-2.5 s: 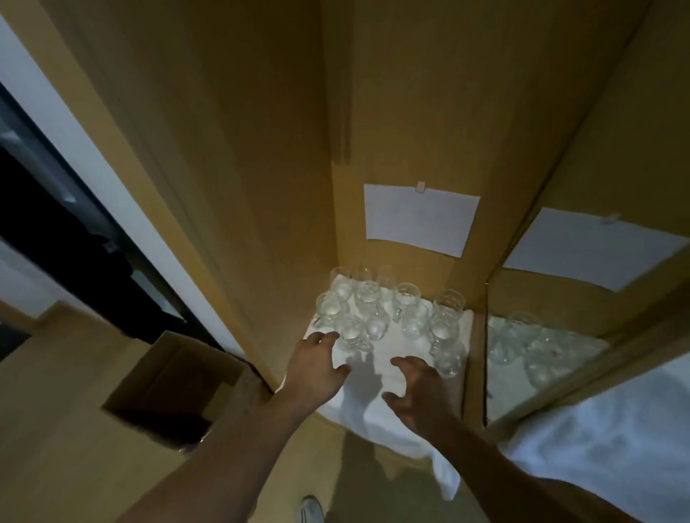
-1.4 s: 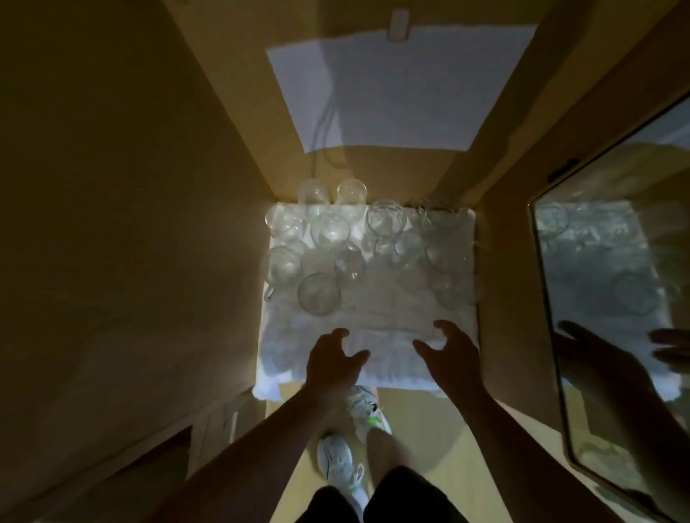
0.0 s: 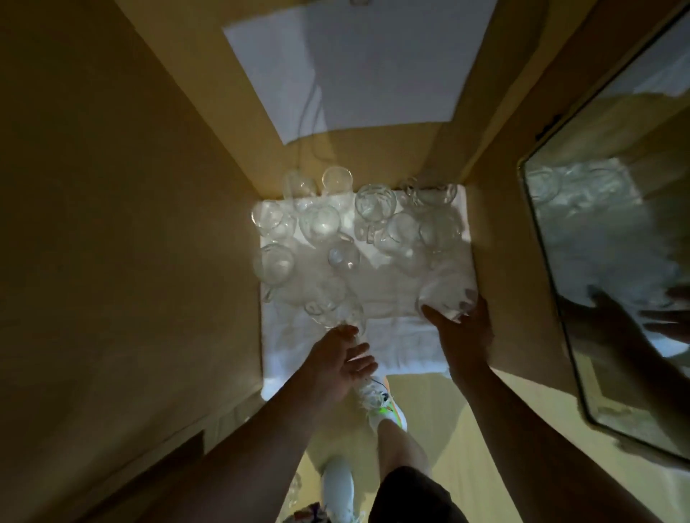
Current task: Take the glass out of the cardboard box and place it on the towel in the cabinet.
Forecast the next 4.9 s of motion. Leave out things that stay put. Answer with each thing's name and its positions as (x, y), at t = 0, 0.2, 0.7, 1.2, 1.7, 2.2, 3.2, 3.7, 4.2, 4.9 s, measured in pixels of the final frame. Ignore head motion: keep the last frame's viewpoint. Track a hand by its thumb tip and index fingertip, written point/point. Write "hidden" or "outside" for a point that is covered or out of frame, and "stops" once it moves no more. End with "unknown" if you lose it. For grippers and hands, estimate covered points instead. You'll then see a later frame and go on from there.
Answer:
dimpled glass mug: (332, 304) (334, 314) (290, 486) hidden hidden hidden hidden outside outside outside
rounded clear tumbler: (445, 297) (450, 309) outside hidden hidden hidden hidden outside outside outside
left hand: (356, 341)/(363, 338) (352, 357)/(363, 358) outside unknown
right hand: (418, 307)/(461, 292) (419, 329)/(466, 300) unknown

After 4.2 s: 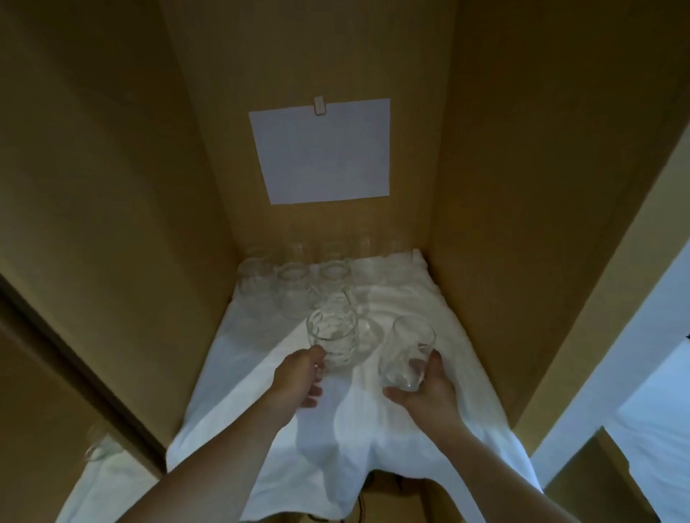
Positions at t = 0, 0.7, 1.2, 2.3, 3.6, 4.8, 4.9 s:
dimpled glass mug: (333, 335) (337, 339) (329, 331) (377, 329) (406, 290) stops
rounded clear tumbler: (408, 353) (395, 292) (380, 268) (374, 275) stops
left hand: (322, 350)/(322, 369) (358, 339)/(347, 303) (347, 322)/(339, 296) (367, 290)/(361, 289) (337, 301)/(334, 280) (330, 398)/(310, 355) (317, 411)/(297, 365)
right hand: (382, 388)/(419, 346) (387, 304)/(420, 269) (365, 282)/(373, 246) (382, 320)/(379, 304) (393, 294)/(405, 265) (364, 397)/(379, 339) (352, 410)/(368, 349)

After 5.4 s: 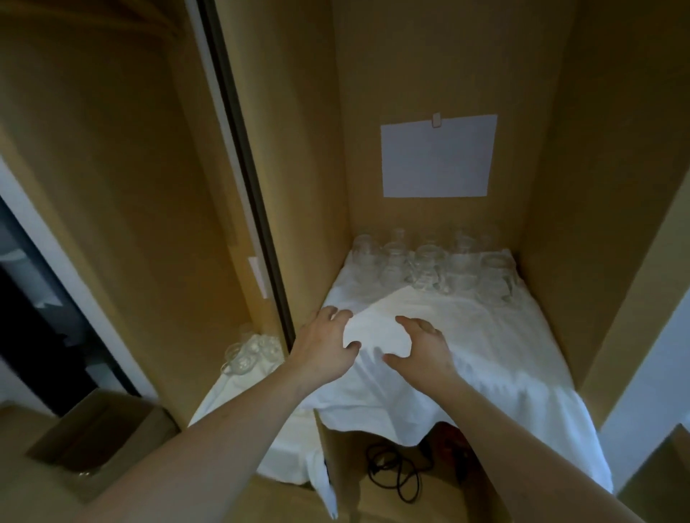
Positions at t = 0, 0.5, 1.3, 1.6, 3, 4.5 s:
dimpled glass mug: (239, 359) (239, 359) (239, 359) (239, 359) (239, 359) (230, 297)
tall clear tumbler: hidden hidden (273, 363) (273, 363) (273, 363) (263, 297)
left hand: (360, 338)/(350, 309) (222, 355)/(221, 327) (164, 370)/(165, 351) (180, 346)/(176, 331) (227, 357)/(219, 354) (219, 299)/(218, 306)
right hand: (383, 352)/(399, 316) (258, 373)/(276, 335) (191, 381)/(212, 352) (205, 361)/(222, 339) (253, 366)/(272, 364) (244, 299)/(263, 296)

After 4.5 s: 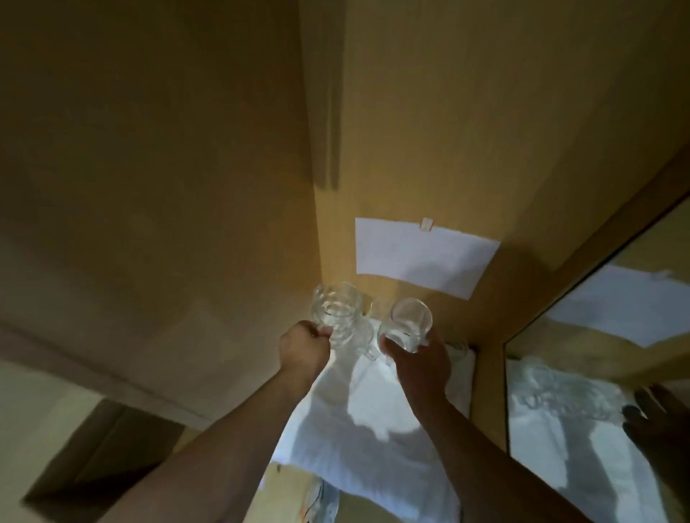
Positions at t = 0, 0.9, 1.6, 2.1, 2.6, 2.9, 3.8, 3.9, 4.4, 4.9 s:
dimpled glass mug: (339, 311) (304, 285) outside outside hidden hidden outside outside outside outside
tall clear tumbler: (408, 326) (532, 344) hidden hidden hidden hidden outside outside outside outside
left hand: (326, 324)/(323, 334) (247, 304)/(236, 313) outside outside unknown
right hand: (381, 338)/(411, 327) (516, 361)/(592, 282) unknown

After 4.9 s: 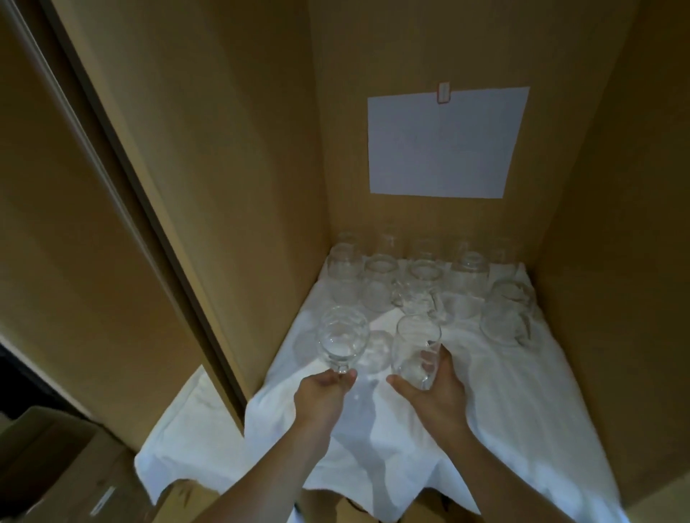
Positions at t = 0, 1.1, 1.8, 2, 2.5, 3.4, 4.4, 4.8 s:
dimpled glass mug: (343, 336) (342, 321) (336, 312) (333, 314) (335, 299) stops
tall clear tumbler: (416, 350) (411, 319) (396, 303) (377, 299) (366, 300) (372, 297) stops
left hand: (355, 367)/(355, 381) (349, 352)/(326, 318) (350, 305)/(333, 274) (343, 307)/(337, 280) (354, 296)/(335, 270) (369, 326)/(349, 293) (114, 478)/(107, 430) outside/(15, 484)
right hand: (387, 377)/(427, 344) (388, 353)/(419, 332) (379, 323)/(404, 278) (367, 311)/(381, 265) (352, 307)/(364, 260) (377, 359)/(393, 300) (140, 508)/(175, 425) outside/(85, 491)

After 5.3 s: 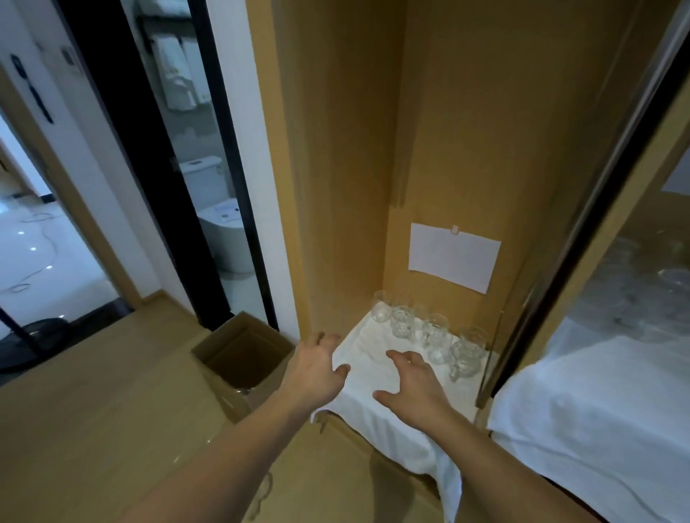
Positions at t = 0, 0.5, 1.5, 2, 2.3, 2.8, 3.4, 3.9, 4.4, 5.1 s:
tall clear tumbler: (438, 347) (438, 347) (438, 347) (438, 347) (438, 347) (429, 345) (421, 288) (404, 236) (402, 228) (468, 298)
dimpled glass mug: (465, 361) (465, 361) (465, 361) (465, 361) (465, 361) (461, 360) (455, 313) (449, 247) (481, 246) (589, 376)
left hand: (351, 361)/(340, 334) (379, 311)/(372, 293) (416, 316)/(413, 305) (434, 338)/(433, 320) (438, 350)/(440, 328) (431, 344)/(432, 327) (426, 289)/(420, 273) (414, 227)/(398, 210) (418, 196)/(407, 203) (492, 248)/(507, 245)
right hand: (373, 389)/(388, 348) (394, 342)/(407, 317) (419, 346)/(440, 349) (443, 355)/(458, 368) (443, 358)/(451, 370) (447, 364)/(449, 369) (440, 320)/(446, 322) (440, 260)/(456, 265) (473, 274)/(500, 280) (556, 409)/(595, 453)

